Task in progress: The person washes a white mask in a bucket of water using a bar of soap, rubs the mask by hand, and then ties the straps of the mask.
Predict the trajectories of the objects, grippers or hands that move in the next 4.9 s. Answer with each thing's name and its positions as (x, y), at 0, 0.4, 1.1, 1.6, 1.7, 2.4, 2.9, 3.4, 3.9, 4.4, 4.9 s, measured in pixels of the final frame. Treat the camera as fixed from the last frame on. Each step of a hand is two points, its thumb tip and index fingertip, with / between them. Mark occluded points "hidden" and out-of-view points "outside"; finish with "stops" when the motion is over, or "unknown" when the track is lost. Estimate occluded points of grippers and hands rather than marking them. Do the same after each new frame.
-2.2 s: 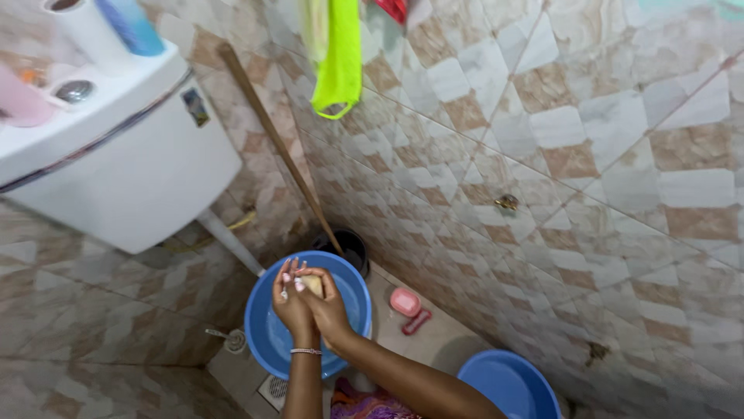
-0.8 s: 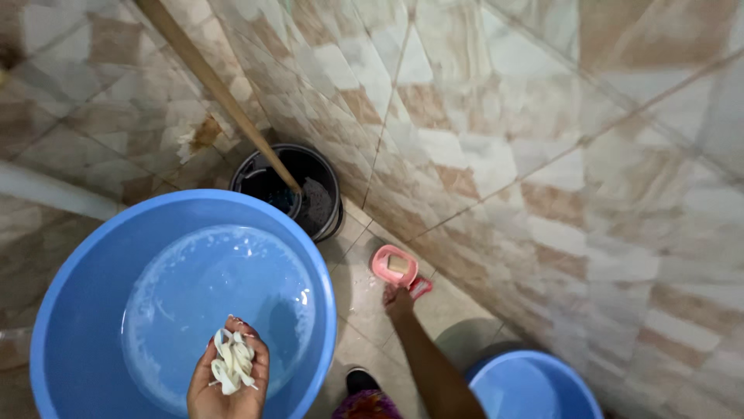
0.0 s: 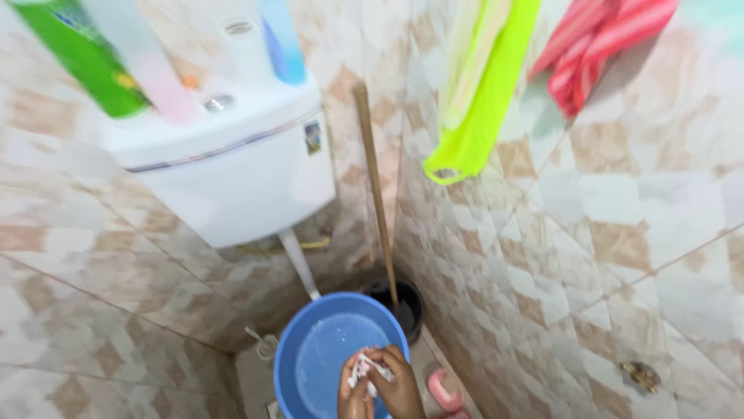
white mask straps (lace-like strings): (366, 371) (345, 366) (381, 309) (307, 335) (300, 320) (349, 245) (342, 273) (328, 320) (363, 297) (345, 286) (350, 310)
left hand: (366, 368)/(362, 347) (341, 337)/(350, 335) (283, 311)/(288, 318) (291, 275)/(305, 273) (284, 265)/(296, 261) (196, 262)/(208, 268) (78, 299)/(94, 314) (92, 284)/(113, 291) (307, 254)/(320, 241) (347, 291)/(354, 283) (293, 269)/(289, 267)
right hand: (368, 365)/(370, 354) (362, 294)/(358, 301) (573, 220)/(553, 214) (301, 292)/(292, 280) (301, 288)/(293, 282) (391, 220)/(369, 220) (478, 230)/(454, 228) (392, 252)/(378, 260) (395, 246)/(374, 245) (367, 252)/(355, 246) (390, 288)/(385, 304)

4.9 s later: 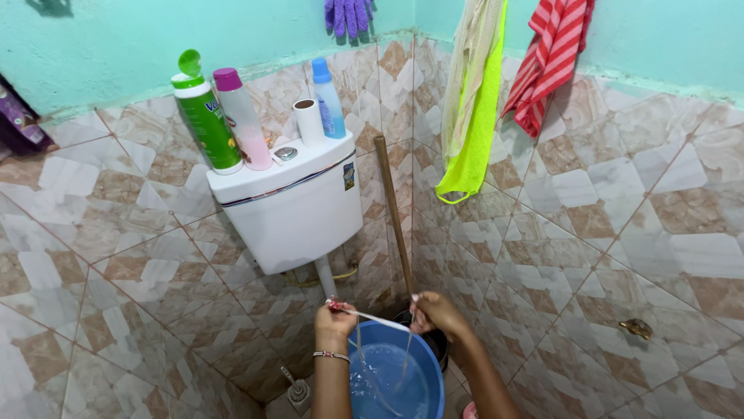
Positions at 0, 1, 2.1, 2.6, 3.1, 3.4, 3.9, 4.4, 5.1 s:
white mask straps (lace-like strings): (386, 322) (393, 311) (380, 314) (386, 321) (375, 308) (358, 321) (246, 366) (401, 378) (388, 372)
left hand: (333, 299)/(331, 297) (391, 320)/(395, 329) (366, 301)/(377, 296) (380, 301)/(390, 293) (363, 278)/(375, 282) (280, 288)/(293, 285) (93, 331)/(99, 337) (357, 357)/(356, 347) (369, 335)/(374, 330)
right hand: (416, 296)/(414, 310) (395, 282)/(386, 290) (380, 301)/(374, 302) (386, 301)/(383, 309) (396, 302)/(373, 320) (396, 313)/(381, 316) (393, 334)/(383, 331) (380, 324)/(374, 335) (407, 380)/(404, 382)

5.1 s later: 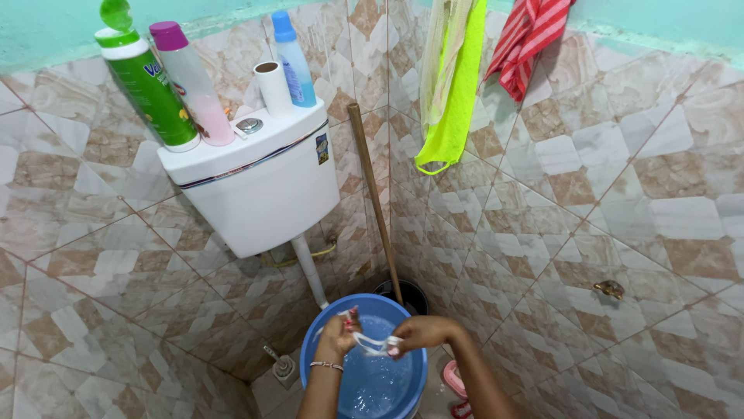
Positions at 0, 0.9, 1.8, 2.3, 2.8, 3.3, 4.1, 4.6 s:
white mask straps (lace-like strings): (374, 345) (375, 324) (374, 306) (375, 337) (376, 337) (371, 327) (368, 334) (355, 331)
left hand: (354, 309)/(359, 304) (363, 329)/(375, 340) (358, 292)/(371, 300) (358, 314)/(360, 311) (376, 338)/(387, 330) (331, 316)/(345, 314) (366, 330)/(352, 341) (357, 324)/(362, 330)
right hand: (393, 352)/(390, 354) (391, 288)/(384, 293) (382, 287)/(378, 306) (384, 312)/(371, 320) (366, 318)/(356, 322) (404, 319)/(401, 325) (368, 346)/(362, 351) (353, 327)/(367, 342)

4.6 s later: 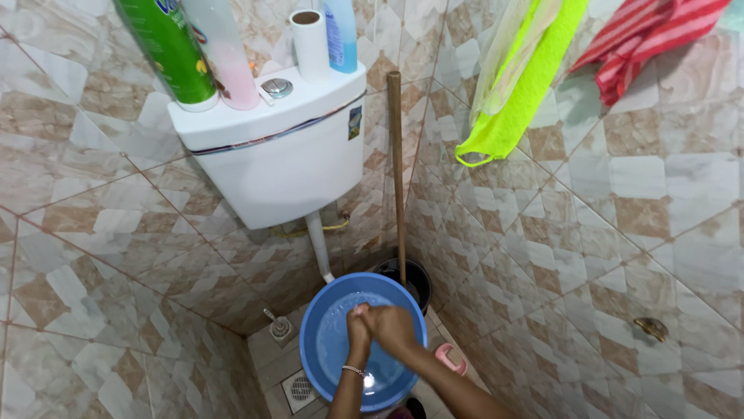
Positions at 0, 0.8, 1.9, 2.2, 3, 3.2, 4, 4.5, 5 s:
white mask straps (lace-like strings): (362, 311) (374, 306) (385, 307) (388, 298) (390, 302) (391, 299) (400, 306) (392, 304) (388, 303)
left hand: (363, 302)/(367, 309) (377, 303)/(376, 312) (373, 298)/(383, 300) (385, 291)/(392, 289) (384, 290)/(389, 299) (390, 292)/(390, 286) (393, 287)/(393, 307) (385, 283)/(393, 305) (379, 280)/(387, 305)
right hand: (362, 309)/(374, 325) (374, 306)/(381, 318) (384, 287)/(387, 294) (386, 285)/(383, 302) (388, 286)/(396, 301) (395, 304)/(395, 309) (408, 281)/(410, 305) (396, 295)/(401, 307) (393, 302)/(397, 309)

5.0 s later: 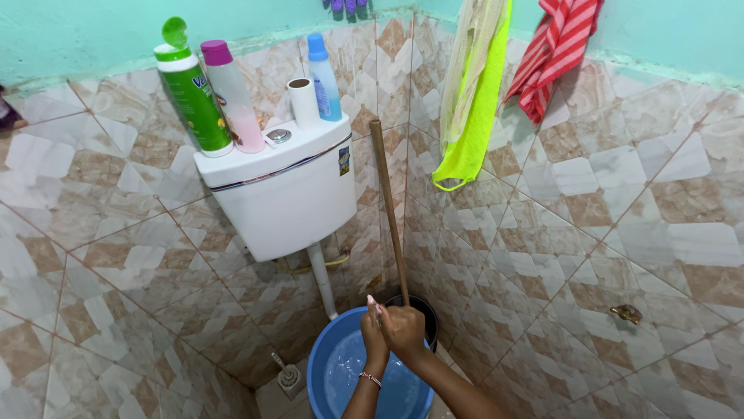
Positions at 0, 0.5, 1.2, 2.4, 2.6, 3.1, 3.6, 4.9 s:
left hand: (369, 299)/(381, 323) (378, 295)/(381, 318) (376, 302)/(388, 323) (369, 299)/(378, 323) (373, 299)/(382, 323) (385, 297)/(388, 309) (382, 293)/(386, 312) (379, 300)/(387, 321)
right hand: (380, 311)/(386, 319) (379, 310)/(381, 312) (380, 297)/(382, 300) (380, 311)/(379, 317) (386, 293)/(388, 305) (387, 303)/(380, 298) (384, 296)/(387, 309) (387, 295)/(394, 313)

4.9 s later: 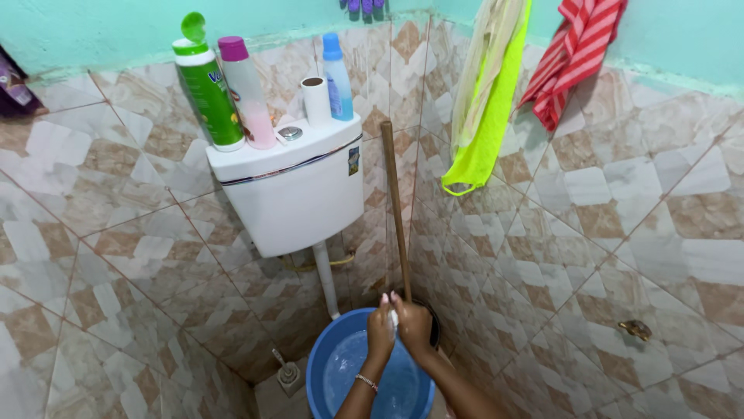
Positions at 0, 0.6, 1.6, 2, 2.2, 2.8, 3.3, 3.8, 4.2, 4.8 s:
left hand: (385, 300)/(391, 322) (395, 301)/(391, 315) (391, 309)/(387, 298) (389, 301)/(394, 323) (392, 305)/(395, 314) (390, 299)/(391, 323) (385, 296)/(386, 323) (392, 304)/(393, 322) stops
right hand: (394, 295)/(399, 314) (397, 296)/(391, 319) (387, 317)/(383, 313) (397, 290)/(398, 310) (391, 311)/(391, 308) (392, 302)/(390, 310) (384, 300)/(385, 312) (395, 293)/(396, 306) (385, 303)/(388, 309) (387, 310)/(390, 314)

